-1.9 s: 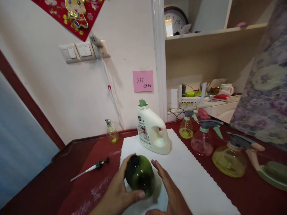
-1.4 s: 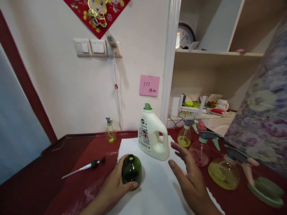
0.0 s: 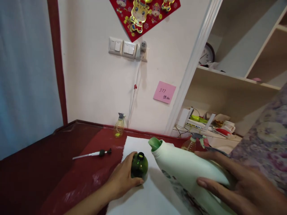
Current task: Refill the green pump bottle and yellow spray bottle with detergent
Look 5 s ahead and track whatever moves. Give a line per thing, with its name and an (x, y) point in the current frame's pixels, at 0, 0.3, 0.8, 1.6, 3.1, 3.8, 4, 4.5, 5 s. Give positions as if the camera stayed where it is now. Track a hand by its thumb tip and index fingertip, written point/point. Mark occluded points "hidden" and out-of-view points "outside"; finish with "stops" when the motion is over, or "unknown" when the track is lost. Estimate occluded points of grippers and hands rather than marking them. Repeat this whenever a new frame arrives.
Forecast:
white detergent jug with green spout: (195, 178) (192, 181) (184, 175) (184, 170) (184, 166) (186, 166) stops
left hand: (140, 181)/(137, 153) (140, 183)/(138, 154) (142, 184)/(139, 154) stops
right hand: (199, 175)/(193, 153) (195, 185)/(188, 161) (185, 177)/(175, 156) (181, 166)/(171, 151) (183, 161)/(173, 148) (185, 158)/(174, 146) (187, 157)/(174, 145) (186, 160)/(175, 147) (187, 159)/(175, 146)

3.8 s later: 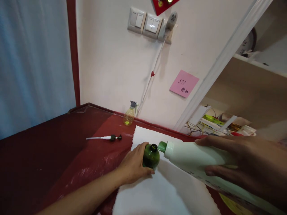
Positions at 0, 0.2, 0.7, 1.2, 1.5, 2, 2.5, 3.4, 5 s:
white detergent jug with green spout: (206, 165) (207, 166) (208, 165) (209, 166) (209, 166) (210, 165) (210, 166) (211, 166) (197, 148)
left hand: (154, 173)/(150, 144) (153, 174)/(149, 144) (152, 173)/(149, 144) (152, 173)/(149, 143) (152, 173)/(149, 143) (152, 172)/(148, 143) (151, 172)/(148, 143) (152, 171)/(149, 143) (149, 168)/(147, 143)
right hand: (211, 158)/(197, 143) (213, 157)/(197, 142) (212, 160)/(198, 144) (215, 160)/(200, 143) (216, 162)/(200, 143) (212, 164)/(199, 142) unknown

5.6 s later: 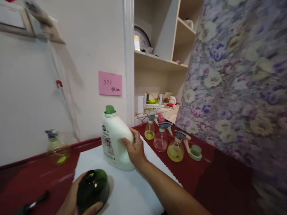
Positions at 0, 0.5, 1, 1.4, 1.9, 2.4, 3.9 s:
dark green round bottle: (94, 192) (93, 190) (95, 197) (94, 197) (93, 197) (93, 197) (90, 206)
black pump head with white tube: (28, 207) (28, 207) (28, 207) outside (54, 162) (73, 148) (90, 179)
right hand: (123, 140)/(128, 130) (87, 208)/(101, 163) (96, 207)/(99, 175) (96, 208)/(99, 176) (96, 208)/(98, 175) (95, 208)/(98, 174) (91, 171)/(87, 169)

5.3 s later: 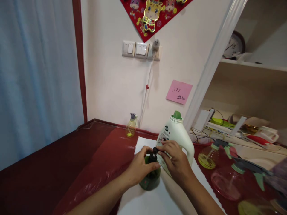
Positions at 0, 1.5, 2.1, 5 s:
dark green round bottle: (150, 174) (149, 175) (149, 175) (238, 207)
black pump head with white tube: (154, 155) (154, 155) (154, 155) (250, 189)
left hand: (157, 165)/(154, 154) (156, 164)/(154, 157) (157, 164)/(154, 156) (146, 136)/(144, 132)
right hand: (159, 151)/(156, 150) (159, 152)/(156, 150) (159, 152)/(156, 150) (231, 210)/(252, 194)

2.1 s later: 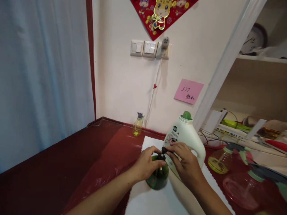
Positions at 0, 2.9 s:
dark green round bottle: (157, 173) outside
black pump head with white tube: (162, 154) (270, 198)
left hand: (165, 164)/(162, 155) (154, 134)/(152, 130)
right hand: (168, 152)/(164, 150) outside/(273, 204)

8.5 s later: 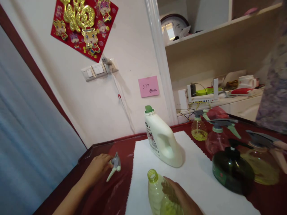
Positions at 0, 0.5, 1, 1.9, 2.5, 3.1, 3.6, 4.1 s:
white detergent jug with green spout: (161, 139) (161, 139) (161, 139) (161, 139) (168, 148) (177, 160) (179, 161) (168, 158)
small yellow spray bottle: hidden hidden (162, 192) (142, 166) stops
grey trigger spray head with tube: (115, 163) (120, 167) stops
left hand: (112, 163)/(115, 161) (116, 169)/(116, 165) outside/(165, 175) (145, 170)/(139, 153) (144, 174)/(139, 155) stops

